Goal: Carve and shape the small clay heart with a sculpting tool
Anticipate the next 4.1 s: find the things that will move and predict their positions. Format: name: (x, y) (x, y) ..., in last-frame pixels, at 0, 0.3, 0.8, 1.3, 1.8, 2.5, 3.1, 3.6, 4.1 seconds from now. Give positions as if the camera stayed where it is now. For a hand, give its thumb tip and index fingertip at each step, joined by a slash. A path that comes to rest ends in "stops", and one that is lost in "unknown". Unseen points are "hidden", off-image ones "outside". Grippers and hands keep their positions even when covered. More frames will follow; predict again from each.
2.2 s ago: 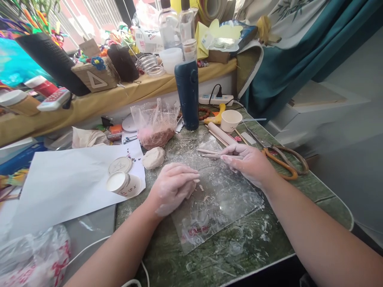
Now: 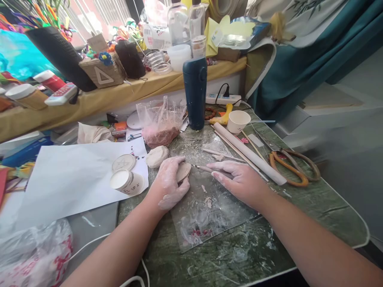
left hand: (184, 179)/(187, 160) (186, 180)/(189, 160) (189, 179)/(192, 162) (188, 178)/(193, 162) (188, 178)/(192, 161) (188, 178)/(192, 161) (185, 181)/(192, 161) (188, 180)/(190, 161) (182, 171)/(190, 163)
right hand: (215, 174)/(207, 167) (213, 177)/(204, 171) (213, 179)/(202, 173) (215, 176)/(203, 170) (214, 177)/(203, 172) (213, 178)/(203, 173) (212, 180)/(203, 175) (216, 175)/(203, 168) (216, 178)/(204, 173)

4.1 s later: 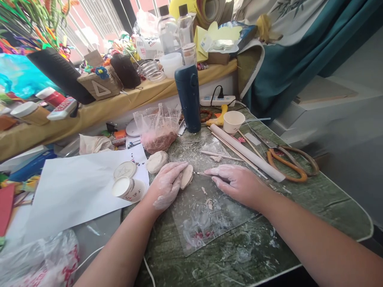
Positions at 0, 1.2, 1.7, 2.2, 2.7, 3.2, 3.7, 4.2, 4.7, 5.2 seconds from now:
metal-tipped sculpting tool: (211, 175) (209, 179) (205, 185) (207, 179) (205, 181) (205, 186) (201, 194) (209, 169) (209, 171) (208, 172)
left hand: (181, 175)/(189, 166) (182, 174)/(190, 166) (182, 174)/(190, 166) (182, 174)/(190, 166) (182, 174)/(190, 166) (182, 175)/(190, 166) (182, 174)/(190, 165) (187, 187)/(186, 164) stops
right hand: (215, 179)/(203, 175) (215, 183)/(201, 179) (213, 186)/(200, 183) (214, 183)/(201, 179) (213, 186)/(199, 182) (211, 189)/(198, 186) (210, 196)/(196, 194) (218, 173)/(209, 169) (214, 175)/(201, 170) (214, 176)/(201, 171)

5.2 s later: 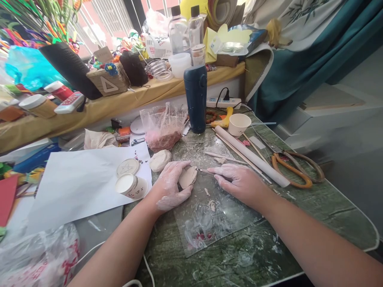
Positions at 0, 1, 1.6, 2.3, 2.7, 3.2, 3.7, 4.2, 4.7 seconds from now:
metal-tipped sculpting tool: (212, 173) (212, 176) (208, 182) (214, 169) (217, 164) (217, 164) (212, 174) (212, 176) (212, 177)
left hand: (189, 186)/(192, 165) (190, 186)/(191, 165) (190, 186)/(191, 165) (192, 186)/(194, 164) (194, 184)/(201, 167) (194, 185)/(196, 166) (193, 184)/(194, 165) stops
right hand: (217, 178)/(205, 171) (217, 180)/(204, 175) (214, 185)/(201, 181) (218, 175)/(209, 168) (222, 169)/(213, 163) (222, 169)/(214, 163) (218, 178)/(208, 174) (217, 180)/(207, 176) (217, 180)/(207, 177)

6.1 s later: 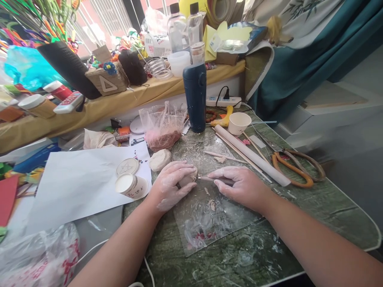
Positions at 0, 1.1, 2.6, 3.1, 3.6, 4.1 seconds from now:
metal-tipped sculpting tool: (212, 179) (216, 165) stops
small clay scrap: (212, 205) (212, 205) hidden (208, 190) stops
left hand: (195, 183)/(197, 171) (210, 199)/(214, 192) (207, 199)/(210, 194) (208, 194)/(207, 182) (208, 199)/(210, 193) (199, 190)/(197, 167)
right hand: (218, 183)/(207, 180) (225, 166)/(219, 165) (224, 167)/(219, 166) stops

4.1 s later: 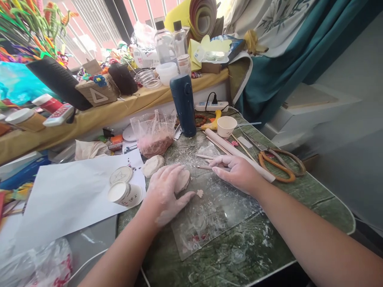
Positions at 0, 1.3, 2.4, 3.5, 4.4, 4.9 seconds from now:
left hand: (193, 193)/(189, 171) (185, 196)/(184, 171) (182, 193)/(185, 170) stops

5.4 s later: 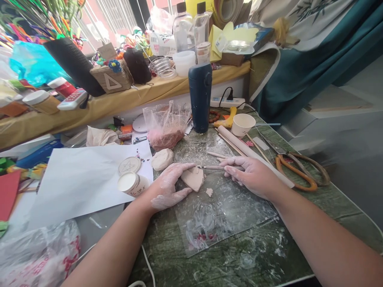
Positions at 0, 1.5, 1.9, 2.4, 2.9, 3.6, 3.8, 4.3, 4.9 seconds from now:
small clay heart: (193, 179) (196, 172) (195, 171) (195, 176) stops
left hand: (189, 190)/(195, 166) (198, 187)/(205, 184) (211, 199)/(216, 197) (199, 188)/(201, 170) (197, 193)/(195, 164) stops
right hand: (224, 170)/(220, 167) (226, 162)/(223, 163) (225, 160)/(224, 161) (226, 162)/(223, 162) (223, 172)/(220, 172) (223, 170)/(222, 171) (223, 170)/(223, 171) (222, 171)/(222, 172) (222, 174)/(223, 174)

